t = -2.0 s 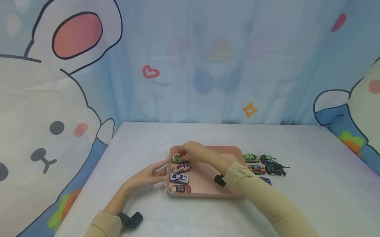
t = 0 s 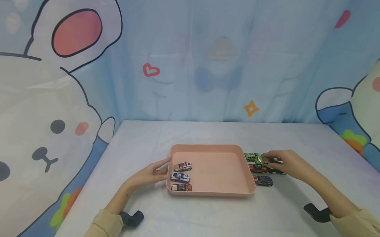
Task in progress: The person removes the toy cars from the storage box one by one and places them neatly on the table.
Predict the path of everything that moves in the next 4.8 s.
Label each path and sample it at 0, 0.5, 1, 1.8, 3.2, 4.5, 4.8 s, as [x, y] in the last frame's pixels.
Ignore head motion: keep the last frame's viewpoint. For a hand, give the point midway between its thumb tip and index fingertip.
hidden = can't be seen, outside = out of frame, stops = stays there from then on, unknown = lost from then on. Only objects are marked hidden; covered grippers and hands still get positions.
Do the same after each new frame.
green and black toy car: [265, 160] [281, 170] [285, 182] stops
right hand: [273, 160] [288, 170] [293, 181] [293, 175] [290, 164] [274, 149] [243, 136]

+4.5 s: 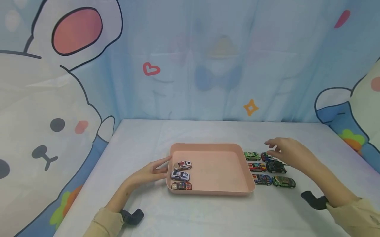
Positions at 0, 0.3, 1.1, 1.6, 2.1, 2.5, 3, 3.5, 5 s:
white and red toy car: [183, 165] [183, 165] [183, 165] [183, 166] [183, 166] [191, 158] [238, 142] [278, 146] [288, 157]
right hand: [273, 149] [243, 135] [195, 158] [194, 166] [194, 166] [203, 158] [248, 145] [287, 147] [297, 155]

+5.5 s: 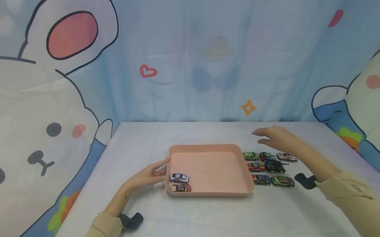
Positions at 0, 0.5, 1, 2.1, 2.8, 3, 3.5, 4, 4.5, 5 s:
white and blue toy car: [179, 178] [179, 178] [179, 178] [184, 173] [228, 148] [242, 146] [281, 148] [302, 162] [296, 166] [296, 168]
right hand: [263, 139] [211, 148] [191, 168] [197, 171] [238, 149] [251, 147] [289, 149] [309, 164] [305, 165] [304, 168]

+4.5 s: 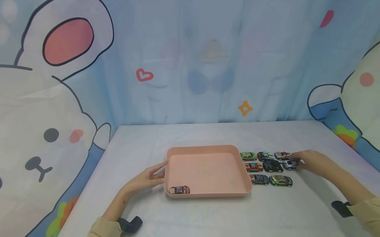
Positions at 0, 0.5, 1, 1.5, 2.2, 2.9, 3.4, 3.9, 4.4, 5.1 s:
red, black and cream toy car: [179, 190] [179, 190] [179, 190] [179, 190] [179, 190] [179, 188] [195, 172] [238, 160] [287, 158] [304, 178]
right hand: [302, 164] [301, 167] [296, 154] [228, 158] [194, 188] [193, 187] [207, 173] [248, 159] [297, 161] [315, 176]

